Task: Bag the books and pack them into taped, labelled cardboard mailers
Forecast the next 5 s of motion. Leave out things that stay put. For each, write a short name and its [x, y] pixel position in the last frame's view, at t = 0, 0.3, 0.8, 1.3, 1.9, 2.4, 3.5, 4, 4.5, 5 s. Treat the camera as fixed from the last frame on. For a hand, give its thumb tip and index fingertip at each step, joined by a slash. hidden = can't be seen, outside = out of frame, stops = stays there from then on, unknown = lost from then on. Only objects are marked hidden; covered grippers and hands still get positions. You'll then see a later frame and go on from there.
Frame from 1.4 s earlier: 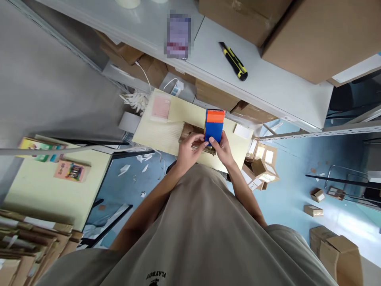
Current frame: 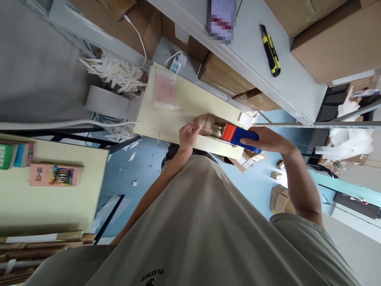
small cardboard box: [214, 128] [214, 128] [208, 125] [208, 126] [216, 137] [215, 135] [217, 134] [217, 132] [216, 132] [233, 134]
orange and blue tape dispenser: [241, 137] [231, 131] [224, 129] [226, 131] [221, 130] [229, 133] [235, 137] [251, 144] [243, 145] [272, 128]
left hand: [204, 121]/[199, 126] [198, 119]/[195, 125] [199, 123]/[198, 126] [206, 128]/[197, 115] [210, 136]/[215, 121] [208, 135]/[212, 128] [205, 123]/[205, 124] [203, 124]/[203, 124] [204, 124]/[202, 124] [265, 129]/[266, 117]
right hand: [235, 141]/[246, 143] [224, 134]/[240, 137] [215, 131]/[231, 134] [216, 133]/[232, 136] [211, 134]/[227, 134] [220, 135]/[234, 138] [234, 140]/[240, 141] [248, 147]/[254, 148] [238, 147]/[240, 146] [273, 133]/[272, 132]

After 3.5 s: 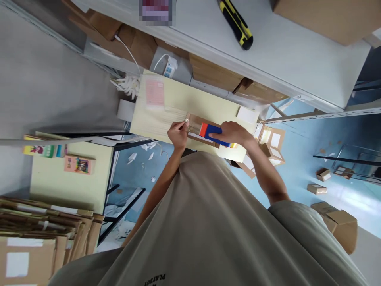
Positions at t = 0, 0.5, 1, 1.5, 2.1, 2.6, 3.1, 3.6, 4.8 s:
small cardboard box: [201, 131] [204, 130] [203, 130] [202, 129] [202, 129] [205, 130] [205, 131] [220, 127] [213, 121]
orange and blue tape dispenser: [214, 133] [242, 143] [237, 144] [262, 120] [291, 53] stops
left hand: [186, 120]/[187, 122] [186, 122]/[186, 122] [186, 122]/[185, 122] [241, 121]/[242, 105] [260, 103]/[270, 83] [188, 122]/[186, 119] [190, 123]/[189, 129] [197, 122]/[199, 120] [191, 122]/[191, 111]
right hand: [210, 137]/[222, 138] [237, 146]/[247, 148] [229, 146]/[234, 146] [261, 127]/[265, 125] [289, 57]/[293, 53] [233, 128]/[234, 124] [222, 136]/[220, 135] [239, 139]/[240, 138] [230, 134]/[231, 130]

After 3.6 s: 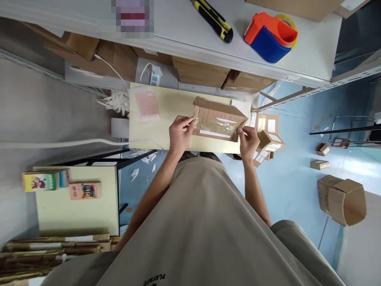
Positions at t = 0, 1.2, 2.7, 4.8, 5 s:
small cardboard box: [218, 122] [210, 118] [206, 117] [208, 123] [208, 123]
pink book in translucent bag: [146, 104] [146, 104] [146, 104] [137, 97] [151, 96]
left hand: [195, 121]/[196, 120] [188, 124]/[185, 113] [183, 117]/[180, 118] unknown
right hand: [239, 129]/[239, 129] [228, 127]/[228, 123] [224, 120]/[224, 116] [147, 109]/[147, 104] [155, 109]/[164, 107]

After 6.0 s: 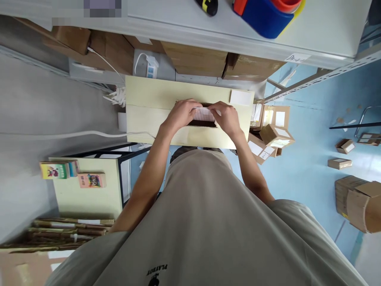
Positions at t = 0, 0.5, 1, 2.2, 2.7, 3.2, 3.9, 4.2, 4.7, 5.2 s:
small cardboard box: [202, 121] [202, 121] [202, 121] [199, 113] [199, 113] [200, 113] [200, 113] stops
left hand: [196, 111]/[203, 108] [188, 108]/[193, 105] unknown
right hand: [210, 108]/[206, 109] [206, 107]/[198, 104] [213, 115]/[207, 115] [216, 113]/[219, 110] [219, 108]/[217, 111] [212, 112]/[214, 111] [213, 116]/[215, 115] [210, 122]/[215, 119] [213, 118]/[214, 115] [215, 115]/[214, 117]

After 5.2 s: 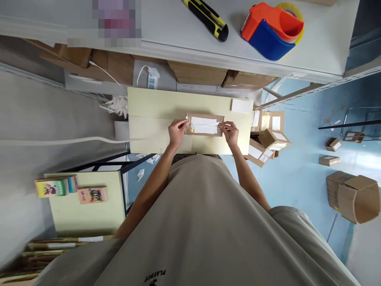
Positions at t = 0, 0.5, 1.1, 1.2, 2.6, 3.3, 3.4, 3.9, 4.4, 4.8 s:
orange and blue tape dispenser: [272, 30] [272, 30] [263, 32] [262, 29] [200, 134] [208, 138] [221, 135] [215, 121] [211, 122] [205, 125]
left hand: [187, 122]/[189, 121] [187, 122]/[189, 121] [252, 59]/[254, 44] [264, 54]/[267, 40] [177, 124]/[180, 127] [180, 129]/[181, 132] [174, 123]/[176, 128] [184, 120]/[185, 124] [191, 124]/[187, 117] [202, 135]/[199, 119]
right hand: [220, 124]/[218, 125] [221, 124]/[219, 124] [269, 46]/[280, 24] [260, 39]/[272, 20] unknown

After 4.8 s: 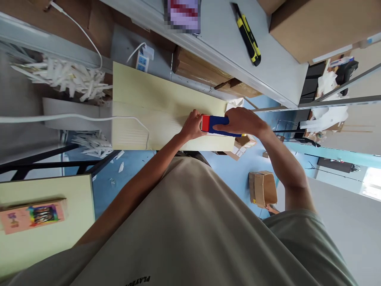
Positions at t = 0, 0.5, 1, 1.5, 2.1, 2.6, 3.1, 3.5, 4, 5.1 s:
small cardboard box: [211, 130] [214, 131] [211, 130] [210, 129] [209, 129] [212, 129] [211, 128] [238, 131] [238, 131] [221, 127]
orange and blue tape dispenser: [218, 126] [221, 125] [226, 127] [227, 128] [226, 130] [237, 133] [228, 132] [260, 108] [268, 53] [270, 63]
left hand: [209, 133]/[208, 118] [207, 126]/[208, 117] [200, 129]/[202, 125] [199, 131]/[199, 120] [195, 124]/[194, 125] [198, 124]/[197, 126] [197, 125]/[196, 125] [250, 111]/[250, 97] [268, 83]/[271, 76] [199, 126]/[199, 128]
right hand: [213, 128]/[227, 127] [216, 129]/[228, 126] [221, 132]/[232, 128] [223, 131]/[231, 129] [227, 133]/[231, 131] [236, 135]/[241, 134] [228, 133]/[230, 131] [266, 116]/[265, 111] [269, 61]/[276, 43] [231, 128]/[224, 130]

